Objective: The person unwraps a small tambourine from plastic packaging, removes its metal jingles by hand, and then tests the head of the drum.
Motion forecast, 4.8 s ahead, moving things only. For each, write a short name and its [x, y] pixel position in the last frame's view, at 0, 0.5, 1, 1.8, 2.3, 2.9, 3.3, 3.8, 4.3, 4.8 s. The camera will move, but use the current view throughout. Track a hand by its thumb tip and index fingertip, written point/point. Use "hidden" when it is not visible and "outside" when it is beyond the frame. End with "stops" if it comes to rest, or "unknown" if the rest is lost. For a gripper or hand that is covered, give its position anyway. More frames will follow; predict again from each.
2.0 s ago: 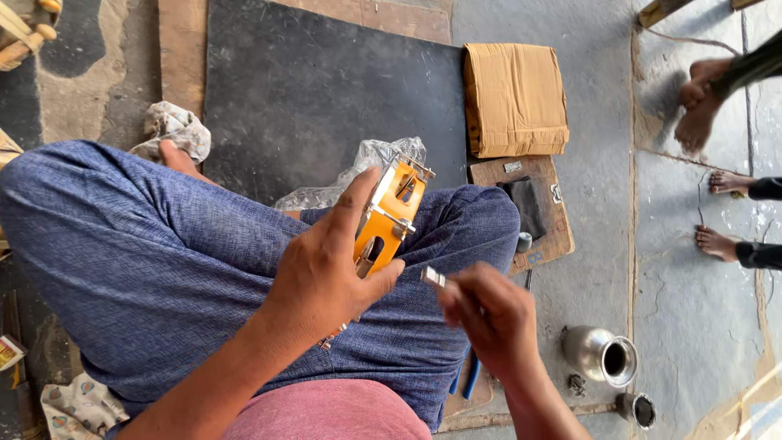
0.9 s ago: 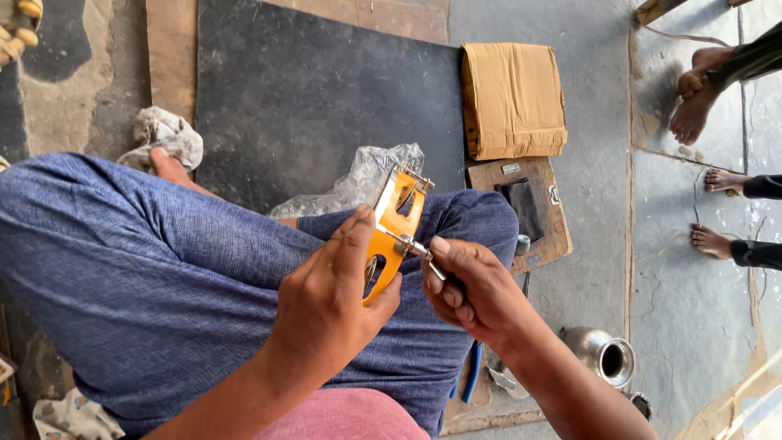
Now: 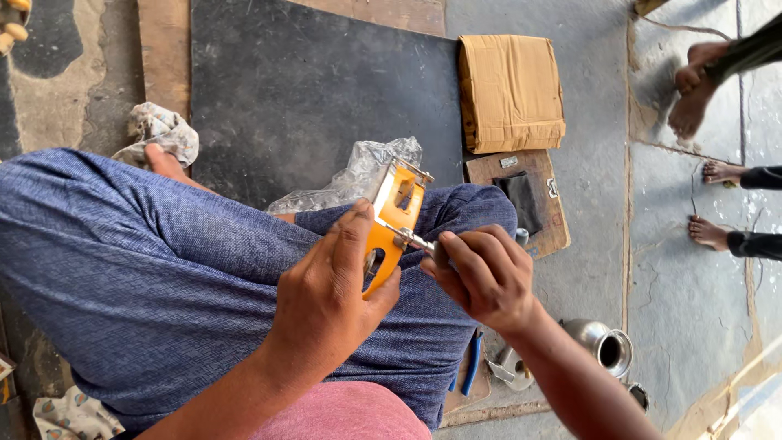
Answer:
orange tambourine with white head: [390, 225] [381, 238] [390, 219] [381, 216] [376, 214] [372, 211] [373, 223] [373, 220] [371, 227] [361, 253]
small metal tuning key: [429, 248] [393, 307] [434, 274] [412, 238] [411, 231] [410, 226] [414, 244] [416, 244] [413, 251] [386, 334]
left hand: [397, 269]/[367, 204] [389, 311]/[340, 244] [391, 269]/[360, 182] [389, 265]/[349, 182] [387, 261]/[345, 182] [381, 254]/[340, 178] [376, 266]/[339, 191] [378, 272]/[342, 198] [374, 272]/[337, 199] [370, 321]/[325, 240]
right hand: [425, 256]/[446, 236] [409, 304]/[411, 314] [444, 291]/[444, 292] [410, 248]/[422, 227] [410, 246]/[418, 225] [406, 235]/[414, 215] [420, 240]/[415, 241] [423, 244]/[423, 245] [406, 261]/[423, 261] [373, 351]/[397, 350]

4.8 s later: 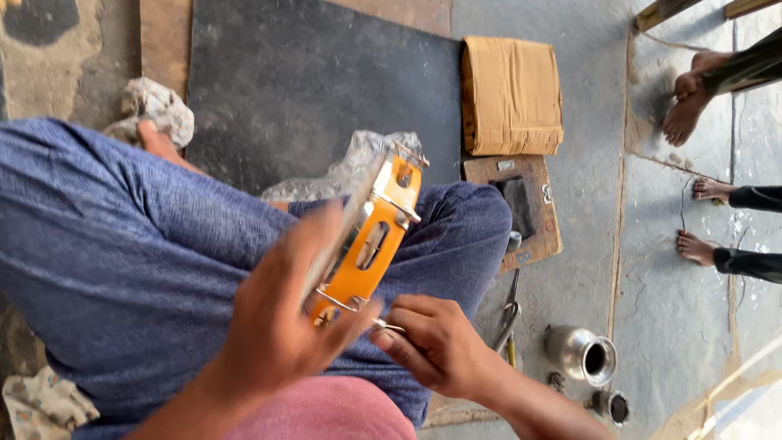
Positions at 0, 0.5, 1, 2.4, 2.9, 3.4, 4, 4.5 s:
orange tambourine with white head: [369, 237] [386, 210] [386, 205] [378, 212] [384, 209] [379, 201] [374, 208] [404, 208]
small metal tuning key: [386, 325] [437, 250] [425, 217] [418, 226] [427, 227] [422, 211] [414, 241] [454, 202]
left hand: [374, 308]/[334, 221] [386, 264]/[364, 168] [385, 259]/[362, 164] [378, 274]/[349, 183] [380, 269]/[361, 179] [376, 251]/[350, 159] [356, 266]/[339, 184] [427, 266]/[396, 161]
right hand: [373, 341]/[396, 341] [444, 263]/[444, 265] [426, 214]/[436, 197] [413, 230]/[427, 222] [441, 216]/[432, 249] [412, 221]/[438, 189] [442, 233]/[429, 258] [458, 214]/[457, 209]

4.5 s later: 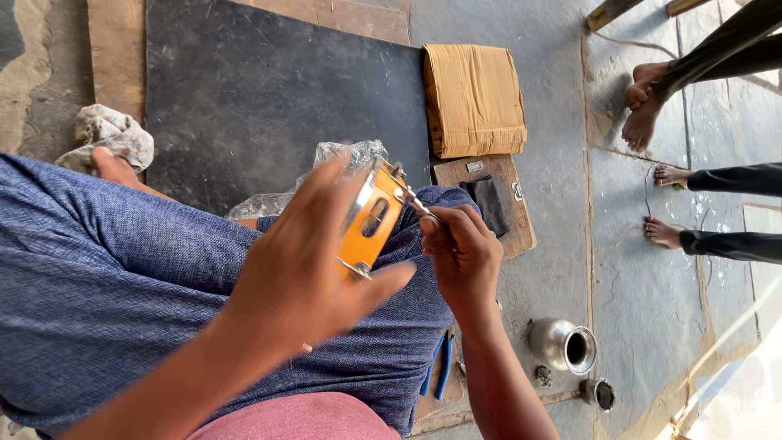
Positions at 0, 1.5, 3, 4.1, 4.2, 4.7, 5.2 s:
orange tambourine with white head: [369, 220] [366, 233] [377, 229] [365, 238] [364, 238] [356, 233] [359, 246]
small metal tuning key: [423, 209] [399, 258] [360, 335] [398, 256] [397, 254] [399, 256] [396, 271]
left hand: [397, 275]/[356, 174] [356, 279]/[342, 205] [383, 272]/[363, 183] [368, 287]/[338, 205] [368, 285]/[338, 205] [359, 275]/[329, 198] [356, 290]/[327, 220]
right hand: [427, 220]/[426, 216] [397, 264]/[402, 249] [365, 348]/[378, 342] [396, 264]/[408, 247] [395, 267]/[409, 254] [389, 296]/[419, 238] [417, 245]/[413, 282]

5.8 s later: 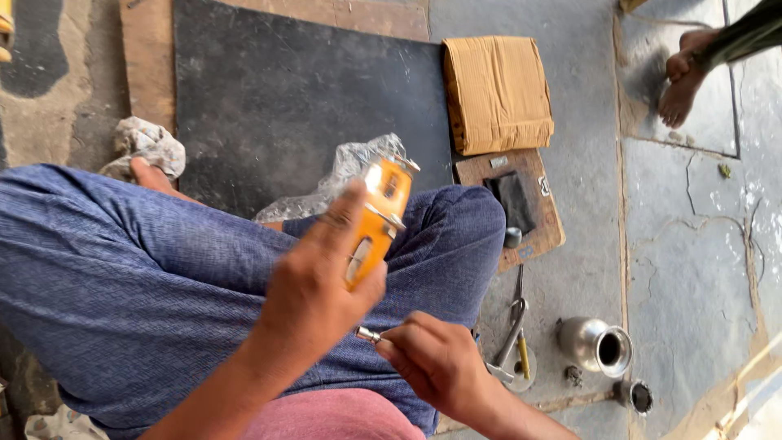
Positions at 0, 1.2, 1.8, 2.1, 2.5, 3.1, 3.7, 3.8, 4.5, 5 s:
orange tambourine with white head: [376, 218] [376, 223] [380, 226] [385, 223] [382, 226] [383, 227] [365, 262] [367, 258] [384, 241] [377, 235]
small metal tuning key: [370, 336] [409, 238] [409, 242] [416, 243] [417, 245] [418, 245] [372, 323] [357, 341] [420, 257] [413, 246]
left hand: [380, 261]/[353, 179] [379, 269]/[349, 187] [382, 275]/[353, 195] [386, 274]/[358, 197] [384, 274]/[356, 198] [384, 271]/[362, 193] [355, 326]/[325, 263] [359, 312]/[331, 240] [376, 289]/[361, 201] [370, 282]/[352, 197]
right hand: [383, 347]/[391, 342] [411, 252]/[419, 234] [415, 250]/[422, 243] [421, 252]/[431, 253] [438, 242]/[431, 274] [418, 258]/[436, 239] [381, 333]/[386, 303] [365, 358]/[368, 331] [424, 265]/[431, 247] [409, 258]/[419, 240]

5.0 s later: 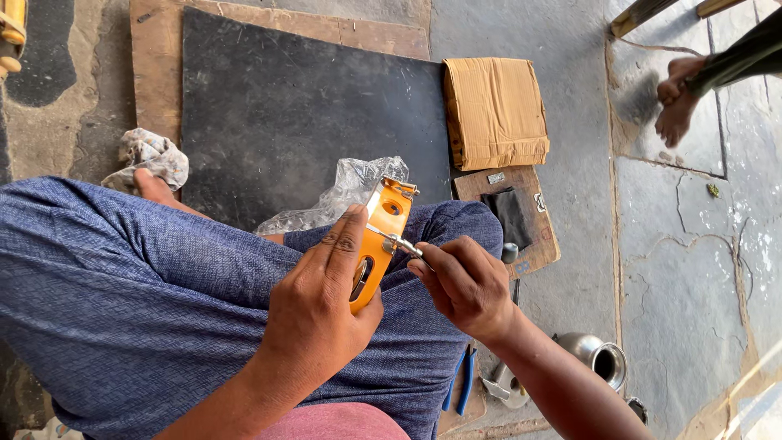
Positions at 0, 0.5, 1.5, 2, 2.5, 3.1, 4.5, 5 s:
orange tambourine with white head: [379, 242] [381, 256] [396, 251] [397, 253] [399, 256] [399, 256] [408, 262] [412, 262]
small metal tuning key: [414, 252] [420, 277] [437, 271] [430, 262] [427, 269] [433, 275] [439, 297] [397, 364]
left hand: [372, 288]/[353, 205] [372, 304]/[356, 226] [386, 303]/[371, 218] [386, 302]/[372, 221] [387, 305]/[377, 228] [385, 303]/[379, 225] [384, 312]/[393, 235] [371, 331]/[395, 269]
right hand: [410, 264]/[420, 245] [415, 249]/[422, 282] [438, 283]/[443, 263] [433, 275]/[442, 249] [436, 270]/[439, 285] [450, 263]/[433, 287] [449, 313]/[456, 314] [443, 306]/[425, 306]

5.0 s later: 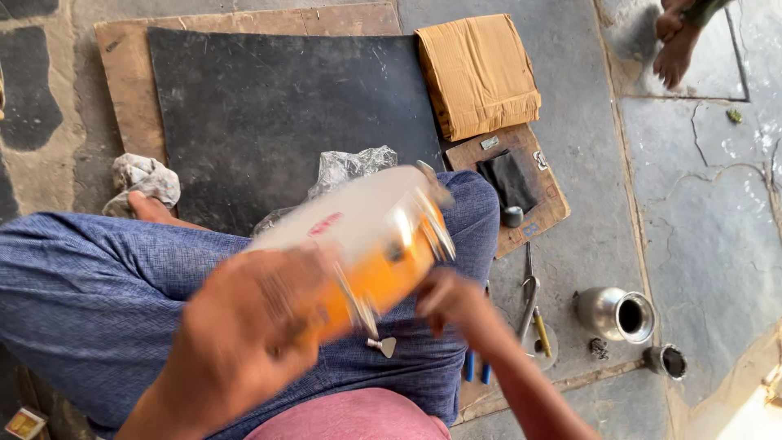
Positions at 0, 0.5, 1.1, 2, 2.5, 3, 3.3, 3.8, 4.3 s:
orange tambourine with white head: [352, 251] [340, 232] [307, 202] [304, 106] [524, 134] [511, 204] [470, 206] [485, 281] [477, 281]
clear plastic bag: [346, 171] [346, 171] [346, 171] [346, 171] [346, 171] [328, 178] [303, 239] [307, 248] [319, 248]
left hand: [324, 324]/[327, 260] [235, 303]/[253, 274] [165, 281]/[199, 230] [149, 172]/[184, 131] [379, 191]/[331, 151] [303, 120]/[304, 122] [319, 104]/[306, 97] [422, 185]/[425, 186] [406, 192]/[396, 184]
right hand: [425, 288]/[412, 290] [447, 238]/[418, 227] [452, 309]/[484, 233] [595, 180]/[563, 105] [587, 191]/[565, 145] [579, 276]/[611, 231] [530, 316]/[574, 264] [565, 347]/[596, 290] [551, 326]/[577, 278]

